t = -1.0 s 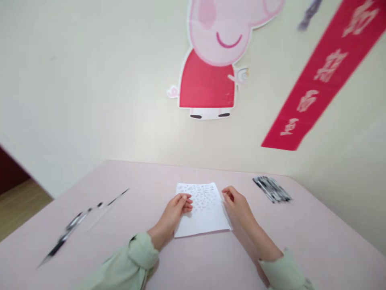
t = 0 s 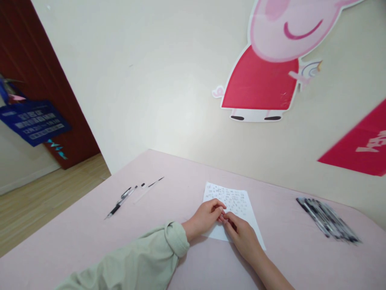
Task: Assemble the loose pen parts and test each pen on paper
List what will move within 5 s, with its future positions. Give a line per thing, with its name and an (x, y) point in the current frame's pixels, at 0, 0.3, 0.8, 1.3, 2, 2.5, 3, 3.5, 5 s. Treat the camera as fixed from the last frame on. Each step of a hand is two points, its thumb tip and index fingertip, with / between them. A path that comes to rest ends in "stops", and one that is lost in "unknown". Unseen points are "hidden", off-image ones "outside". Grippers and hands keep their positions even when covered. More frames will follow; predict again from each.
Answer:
clear pen barrel: (142, 196) (142, 196) (142, 196) (142, 196) hidden hidden (193, 213) (229, 226) (229, 211)
thin black ink refill: (156, 182) (156, 182) (156, 182) (156, 182) (156, 182) (168, 187) (197, 191) (225, 201) (235, 201)
left hand: (224, 210)/(226, 210) (223, 210)/(226, 211) (223, 210)/(227, 211) (223, 213)/(226, 212) (161, 186)/(160, 183) (164, 190)/(165, 190) (199, 196)/(198, 199) (228, 205)/(226, 205) (226, 195)/(226, 199)
right hand: (225, 221)/(224, 227) (224, 221)/(223, 226) (225, 221)/(223, 227) (226, 221)/(223, 227) (227, 222)/(222, 225) (228, 223)/(223, 225) (227, 221)/(224, 225) (228, 217)/(226, 215) (235, 212)/(231, 215)

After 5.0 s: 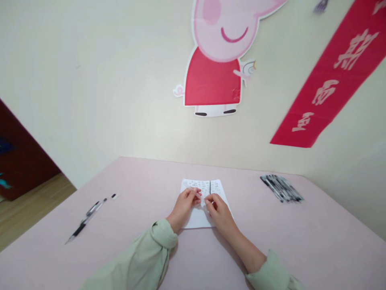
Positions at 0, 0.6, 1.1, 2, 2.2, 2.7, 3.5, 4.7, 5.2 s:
clear pen barrel: (202, 201) (181, 186) (190, 186) (195, 193) (194, 193) (195, 196) (199, 200) (201, 191) (183, 187)
left hand: (197, 188)/(199, 192) (181, 181)/(184, 183) (195, 185)/(197, 189) (196, 190)/(201, 190) (196, 190)/(200, 190) (207, 196)/(212, 202) (129, 196)/(129, 198) (194, 190)/(195, 194) (183, 181)/(184, 188)
right hand: (208, 201)/(205, 204) (213, 202)/(204, 197) (213, 200)/(206, 195) (212, 199)/(208, 197) (211, 201)/(206, 197) (206, 203)/(205, 204) (207, 204)/(207, 207) (209, 196)/(208, 198) (200, 198)/(196, 197)

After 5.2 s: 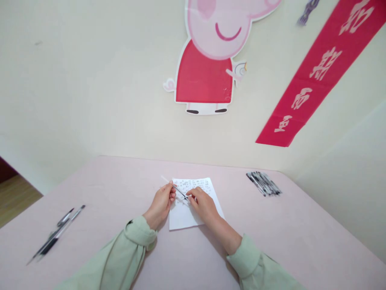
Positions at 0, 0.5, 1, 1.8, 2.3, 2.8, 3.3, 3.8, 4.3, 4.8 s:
small black pen end plug: (186, 198) (186, 197) (191, 190) stops
left hand: (174, 180)/(175, 188) (170, 183)/(172, 185) (176, 182)/(175, 188) (181, 184)/(181, 188) stops
right hand: (192, 197)/(187, 196) (190, 197)/(186, 195) (193, 194)/(191, 193) (195, 194)/(192, 191) (195, 190)/(195, 195) stops

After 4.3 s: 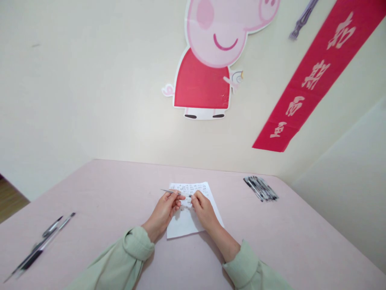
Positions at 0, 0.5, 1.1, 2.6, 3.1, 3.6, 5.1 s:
clear pen barrel: (173, 193) (174, 193) (173, 192) (213, 189) (211, 192) (206, 203) (200, 207)
left hand: (179, 191)/(180, 193) (180, 191)/(179, 194) (180, 191)/(179, 194) (190, 204)/(189, 206) (187, 210)/(194, 205) (179, 203)/(182, 199) (179, 203)/(180, 202)
right hand: (193, 196)/(194, 204) (193, 196)/(193, 202) (194, 195)/(192, 205) (215, 181)/(217, 183) (201, 194)/(200, 200) (193, 204)/(195, 206) (188, 210)/(190, 213)

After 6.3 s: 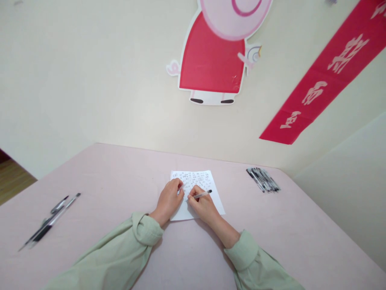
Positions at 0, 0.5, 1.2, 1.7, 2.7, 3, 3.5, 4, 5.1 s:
clear pen barrel: (200, 195) (200, 195) (201, 195) (201, 194) (202, 194) (202, 193) (210, 189) (209, 185) (205, 185)
clear pen cap: (180, 189) (180, 189) (180, 189) (180, 189) (180, 189) (180, 189) (182, 190) (188, 189) hidden
left hand: (181, 190)/(183, 189) (181, 190)/(182, 189) (181, 190)/(182, 189) (181, 190)/(182, 189) (181, 190)/(182, 189) (181, 190)/(183, 189) (182, 191)/(184, 189) (185, 192)/(189, 190) (193, 192)/(193, 199)
right hand: (191, 197)/(192, 199) (191, 196)/(193, 199) (192, 196)/(193, 199) (192, 195)/(193, 198) (194, 195)/(194, 198) (193, 196)/(195, 198) (198, 186)/(200, 190) (200, 182)/(202, 186) (200, 182)/(199, 187)

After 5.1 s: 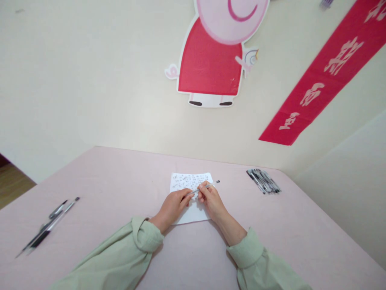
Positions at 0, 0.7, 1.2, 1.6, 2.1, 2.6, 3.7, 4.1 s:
clear pen barrel: (205, 188) (197, 188) (193, 192) (257, 179) (269, 183) (271, 183) hidden hidden
left hand: (193, 195)/(193, 202) (190, 193)/(190, 199) (179, 193)/(187, 189) (185, 190)/(187, 187) (184, 190)/(188, 190) (184, 191)/(188, 191) (183, 194)/(190, 195) (184, 194)/(190, 194)
right hand: (199, 184)/(199, 190) (205, 180)/(201, 185) (201, 196)/(199, 201) (261, 187)/(256, 187) (276, 190)/(276, 184) (274, 190)/(275, 189) (234, 189)/(230, 187) (194, 209)/(192, 195)

